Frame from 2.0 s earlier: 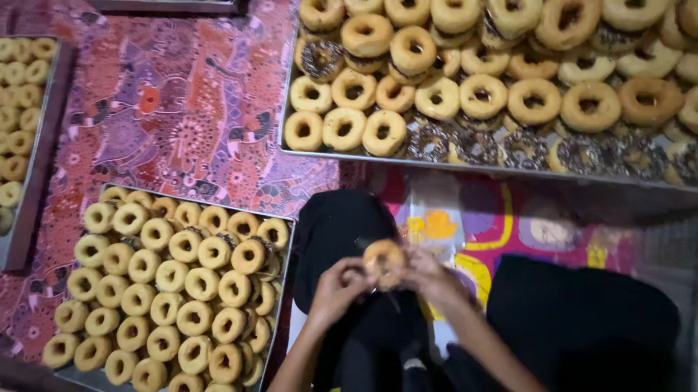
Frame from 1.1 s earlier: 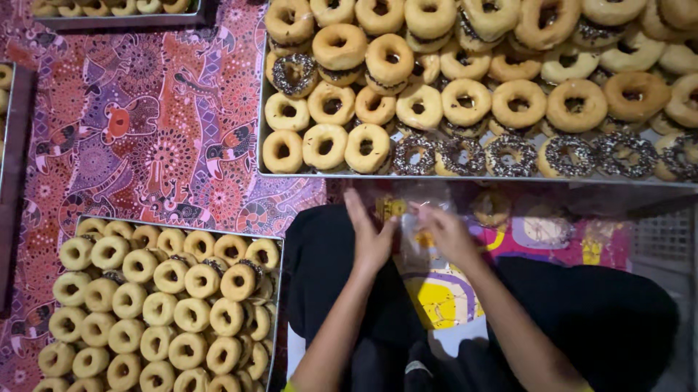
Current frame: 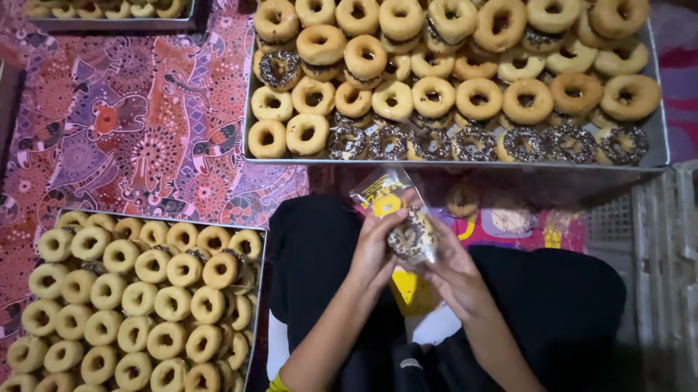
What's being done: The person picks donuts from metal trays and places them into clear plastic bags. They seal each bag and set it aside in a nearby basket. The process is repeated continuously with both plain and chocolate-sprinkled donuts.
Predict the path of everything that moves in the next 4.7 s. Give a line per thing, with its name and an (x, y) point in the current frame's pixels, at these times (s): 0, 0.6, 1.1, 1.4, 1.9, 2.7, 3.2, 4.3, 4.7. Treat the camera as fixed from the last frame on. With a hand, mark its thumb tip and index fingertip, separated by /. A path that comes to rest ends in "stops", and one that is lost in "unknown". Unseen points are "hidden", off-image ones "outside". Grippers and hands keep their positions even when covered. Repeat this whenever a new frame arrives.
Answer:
chocolate-sprinkled donut: (410, 235) (452, 294) (440, 309) (390, 269) (397, 232) (467, 195) stops
chocolate-sprinkled donut: (308, 134) (308, 134) (308, 134) (308, 134) (308, 134) (308, 134) (311, 132) (415, 235) (444, 290)
clear plastic bag with yellow logo: (397, 216) (450, 291) (434, 305) (391, 267) (397, 232) (467, 195) stops
clear plastic bag with yellow logo: hidden hidden hidden hidden hidden (391, 211) (312, 210) (408, 219) (441, 279)
left hand: (409, 217)/(415, 198) (442, 270)/(447, 265) (434, 304)/(452, 294) (357, 256)/(362, 254) (359, 267)/(351, 244) (382, 200)/(360, 185) (279, 196)/(297, 182) (416, 226)/(423, 218) (425, 257)/(442, 252)
right hand: (431, 249)/(429, 215) (465, 277)/(454, 261) (432, 332)/(425, 319) (414, 250)/(405, 247) (410, 237)/(412, 229) (391, 196)/(388, 193) (331, 142)/(329, 138) (441, 263)/(460, 221) (464, 273)/(456, 258)

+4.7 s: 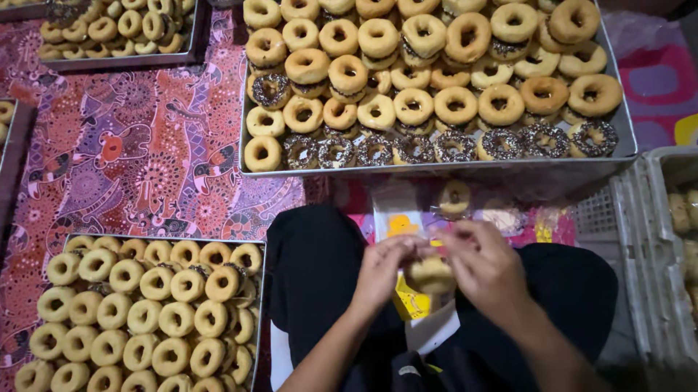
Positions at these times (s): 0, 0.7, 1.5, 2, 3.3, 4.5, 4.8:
chocolate-sprinkled donut: (455, 197) (455, 197) (543, 247) (646, 305) hidden hidden hidden
chocolate-sprinkled donut: (429, 273) (407, 307) (462, 202) (660, 286) hidden hidden hidden
clear plastic bag with yellow logo: (455, 197) (455, 197) (543, 247) (646, 305) hidden hidden hidden
clear plastic bag with yellow logo: (428, 267) (408, 307) (461, 203) (646, 288) hidden hidden hidden
clear plastic bag with yellow logo: hidden hidden hidden hidden (401, 227) (386, 228) (391, 226)
left hand: (413, 248)/(429, 243) (388, 265)/(401, 263) (445, 205)/(440, 204) (428, 261)/(436, 247) (381, 220)/(373, 204) (381, 232)/(370, 212) (353, 200)/(343, 196)
right hand: (447, 258)/(439, 243) (414, 284)/(408, 283) (462, 209)/(471, 214) (601, 321)/(669, 280) (454, 219)/(445, 203) (392, 212)/(395, 214) (385, 217)/(387, 213)

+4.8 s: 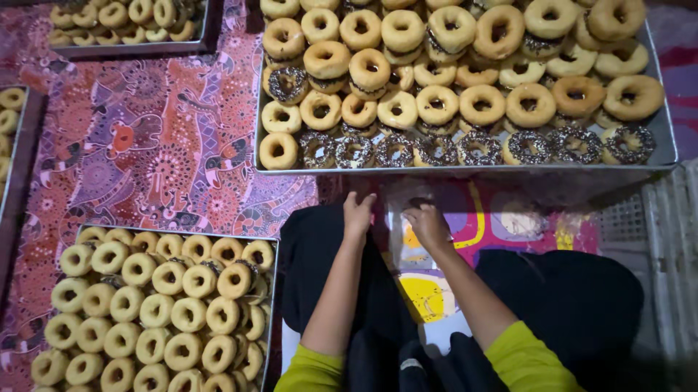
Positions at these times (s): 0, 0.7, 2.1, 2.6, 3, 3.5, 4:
chocolate-sprinkled donut: (278, 151) (278, 151) (278, 151) (278, 151) (283, 143) (403, 244) (427, 226)
clear plastic bag with yellow logo: (410, 226) (406, 222) (398, 243) (333, 218) (285, 221) (391, 220) (423, 223)
left hand: (372, 199)/(362, 194) (383, 202)/(386, 195) (390, 228)/(391, 226) (298, 214)/(318, 200) (249, 199)/(270, 186) (369, 195)/(383, 172) (432, 234)/(431, 211)
right hand: (405, 217)/(406, 213) (419, 222)/(418, 217) (403, 256)/(402, 238) (348, 261)/(332, 225) (295, 142)/(291, 139) (431, 238)/(409, 227) (448, 265)/(476, 232)

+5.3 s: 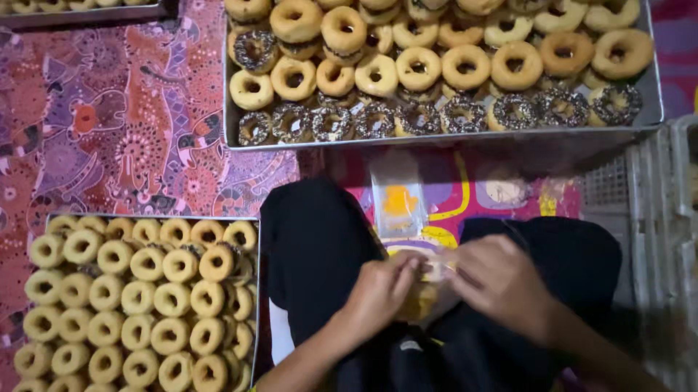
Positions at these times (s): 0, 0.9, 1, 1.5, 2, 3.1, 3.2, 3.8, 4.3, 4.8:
chocolate-sprinkled donut: (420, 296) (374, 253) (337, 211) (352, 237) (463, 183) stops
chocolate-sprinkled donut: (623, 53) (623, 53) (623, 53) (623, 53) (623, 53) (663, 65) (595, 141) (426, 213) (451, 277) (387, 265)
clear plastic bag with yellow logo: (425, 285) (374, 248) (337, 211) (352, 237) (463, 183) stops
clear plastic bag with yellow logo: (398, 200) (398, 200) (398, 200) (398, 200) (391, 211) (407, 194) (413, 192) (424, 215) (451, 269) (386, 261)
left hand: (416, 267)/(421, 264) (346, 242)/(355, 236) (323, 237)/(324, 232) (341, 261)/(336, 249) (394, 223)/(381, 183) (368, 182)/(392, 178) (377, 173)/(401, 170) (432, 214)/(433, 199) (426, 238)/(443, 235) (458, 325)/(466, 320)
right hand: (461, 277)/(458, 259) (390, 227)/(380, 228) (366, 229)/(365, 226) (368, 233)/(371, 223) (397, 192)/(398, 183) (636, 85)/(651, 80) (610, 142)/(596, 123) (444, 245)/(459, 205) (486, 246)/(474, 229) (456, 327)/(444, 301)

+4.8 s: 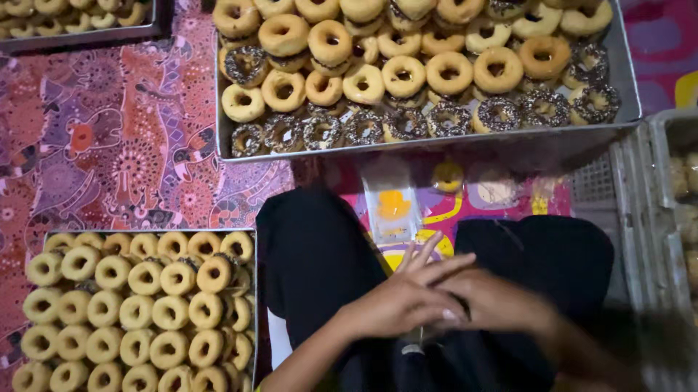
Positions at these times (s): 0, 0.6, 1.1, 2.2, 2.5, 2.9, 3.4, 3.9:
chocolate-sprinkled donut: (375, 265) (329, 258) (452, 180) (455, 187) stops
chocolate-sprinkled donut: (497, 70) (497, 70) (497, 70) (499, 87) (528, 115) (453, 253) (430, 244) (447, 333)
clear plastic bag with yellow logo: (374, 261) (329, 256) (452, 179) (455, 187) stops
clear plastic bag with yellow logo: (393, 205) (393, 205) (393, 205) (378, 205) (400, 199) (439, 222) (433, 250) (448, 337)
left hand: (445, 319)/(453, 315) (317, 276)/(311, 275) (391, 216)/(373, 190) (348, 193)/(369, 192) (367, 187)/(395, 183) (439, 211)/(440, 192) (425, 244)/(409, 222) (440, 316)/(447, 308)
right hand: (447, 325)/(436, 299) (360, 259)/(358, 265) (461, 186)/(472, 183) (494, 124)/(495, 97) (528, 123)/(525, 111) (470, 240)/(451, 225) (464, 263)/(467, 244) (504, 274)/(503, 264)

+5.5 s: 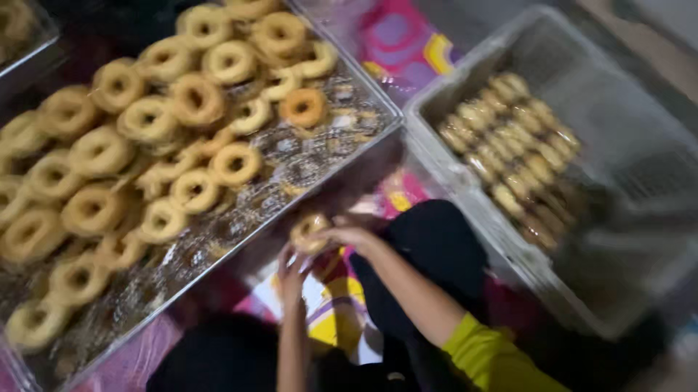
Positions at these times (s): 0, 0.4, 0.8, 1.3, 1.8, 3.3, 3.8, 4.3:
chocolate-sprinkled donut: (312, 232) (569, 173) hidden hidden hidden hidden hidden hidden
darker chocolate-sprinkled donut: (303, 108) (303, 108) (303, 108) (303, 108) (303, 108) (324, 276) (341, 310) hidden
clear plastic bag with yellow logo: (312, 232) (569, 173) hidden hidden hidden hidden hidden hidden
clear plastic bag with yellow logo: (297, 270) (297, 270) (297, 270) (297, 270) (297, 283) (288, 291) (322, 336) outside
left hand: (303, 251)/(298, 239) (268, 283)/(266, 271) (260, 288)/(254, 276) (253, 332)/(248, 317) (296, 294)/(264, 273) (291, 307)/(283, 275) (299, 340)/(291, 320) outside/(320, 382)
right hand: (320, 236)/(315, 227) (540, 205)/(598, 146) (558, 168)/(576, 130) (466, 158)/(457, 133) (262, 278)/(259, 270) (337, 305)/(320, 280) (318, 311)/(309, 311) (344, 297)/(318, 256)

